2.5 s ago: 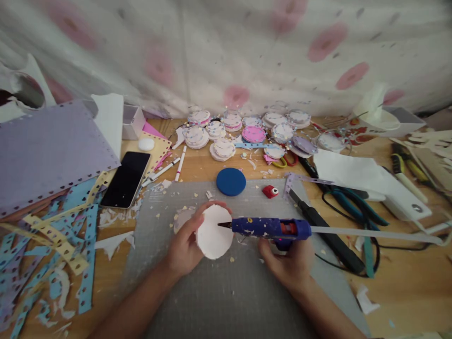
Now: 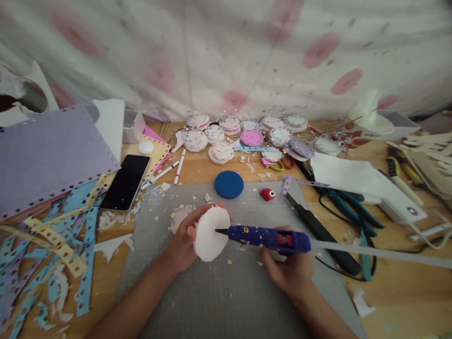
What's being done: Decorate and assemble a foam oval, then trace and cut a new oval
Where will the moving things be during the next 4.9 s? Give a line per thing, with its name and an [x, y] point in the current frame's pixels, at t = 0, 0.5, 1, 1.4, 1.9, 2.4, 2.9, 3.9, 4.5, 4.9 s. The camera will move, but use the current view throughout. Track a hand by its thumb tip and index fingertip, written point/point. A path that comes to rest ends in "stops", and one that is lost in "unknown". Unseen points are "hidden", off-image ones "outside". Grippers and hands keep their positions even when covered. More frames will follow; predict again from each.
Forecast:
white foam oval: [212, 234] [202, 234] [194, 259] outside outside [190, 214] [213, 219] [230, 232] [231, 234] [232, 236]
blue hot glue gun: [270, 239] [312, 234] [356, 228] stops
small pink bead: hidden hidden hidden hidden hidden hidden [249, 214] [236, 232] [238, 234] [238, 235]
left hand: [189, 227]/[218, 206] [181, 212]/[215, 213] [173, 236]/[207, 231] outside outside/[88, 260] [170, 192]/[202, 187] [199, 201]/[219, 194] [216, 240]/[233, 204] [215, 251]/[233, 208] [220, 260]/[236, 211]

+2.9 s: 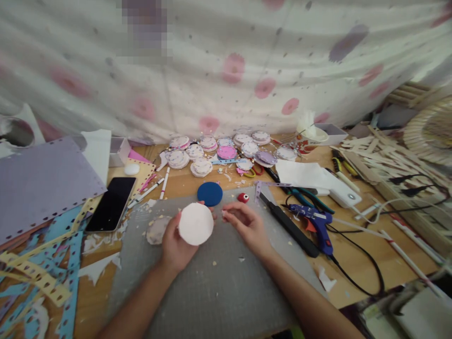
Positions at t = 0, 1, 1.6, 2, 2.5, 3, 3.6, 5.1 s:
white foam oval: [196, 223] [209, 230] [209, 231] [209, 232] [211, 232] [212, 233] [202, 225] [205, 237]
small pink bead: [225, 215] [214, 229] [216, 231] [215, 232] [218, 232] [218, 232] [203, 224] [205, 234]
left hand: [182, 209]/[199, 202] [195, 236]/[211, 209] [195, 244]/[211, 211] [199, 250]/[213, 213] [202, 252]/[216, 213] [199, 246]/[215, 212] [188, 211]/[211, 205] unknown
right hand: [227, 215]/[222, 210] [221, 237]/[214, 229] [219, 238]/[216, 232] [217, 237]/[217, 236] [216, 241]/[221, 240] [222, 233]/[224, 239] [324, 246]/[323, 248] [205, 263]/[207, 217]

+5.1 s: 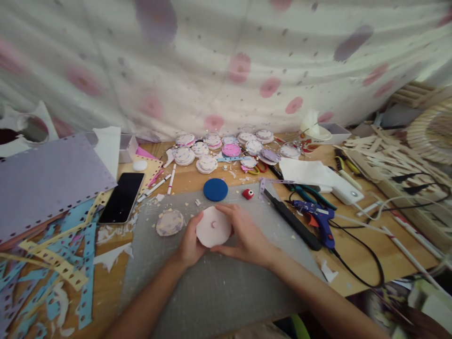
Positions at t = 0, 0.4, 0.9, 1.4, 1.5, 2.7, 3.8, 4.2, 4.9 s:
white foam oval: [213, 227] [236, 228] [219, 246] [212, 228] [212, 227] [213, 227] [213, 226] [212, 226] [216, 230]
small pink bead: [214, 224] [237, 225] [222, 240] [218, 225] [217, 226] [218, 225] [219, 225] [218, 225] [222, 227]
right hand: [214, 252]/[215, 208] [236, 246]/[240, 211] [222, 276]/[229, 220] [221, 232]/[219, 229] [218, 231]/[220, 232] [219, 229]/[219, 230] [220, 231]/[220, 226] [220, 231]/[218, 225] [223, 230]/[226, 229]

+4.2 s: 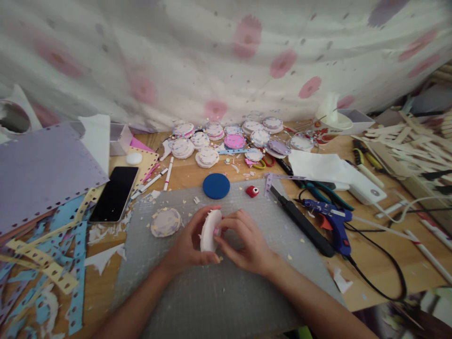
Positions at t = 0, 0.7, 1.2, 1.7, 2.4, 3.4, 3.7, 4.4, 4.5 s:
white foam oval: [210, 233] [215, 236] [218, 236] [218, 231] [217, 226] [212, 244] [154, 212] [172, 212] [185, 216]
patterned foam oval with beaded wire: [166, 222] [166, 223] [170, 217] [187, 217] [194, 222] [193, 224] [193, 224] [216, 211] [220, 208]
small pink bead: [217, 231] [222, 232] hidden hidden [223, 224] [174, 211] [155, 206] [174, 207] [187, 211]
left hand: [219, 264]/[219, 209] [172, 232]/[168, 206] [177, 228]/[165, 200] [192, 225]/[186, 201] [200, 230]/[203, 221] [219, 277]/[211, 220] [134, 227]/[165, 198] [151, 220]/[172, 199] [181, 232]/[182, 199]
right hand: [219, 237]/[217, 231] [222, 235]/[226, 235] [222, 234]/[228, 236] [224, 230]/[227, 231] [224, 229]/[225, 227] [217, 243]/[221, 248] [215, 240]/[203, 231] [230, 220]/[225, 214] [232, 218]/[230, 209]

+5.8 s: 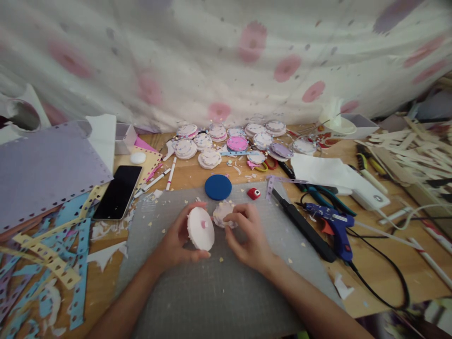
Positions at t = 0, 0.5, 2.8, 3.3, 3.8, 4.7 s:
white foam oval: [201, 229] [207, 237] [201, 230] [202, 234] stops
blue hot glue gun: [333, 218] [333, 218] hidden [253, 215] [257, 221] [256, 223]
small pink bead: [204, 224] [212, 233] [204, 226] [205, 228] stops
left hand: [207, 256]/[202, 207] [213, 274]/[213, 212] [202, 263]/[199, 208] [205, 272]/[201, 212] stops
right hand: [229, 229]/[224, 223] [217, 237]/[214, 231] unknown

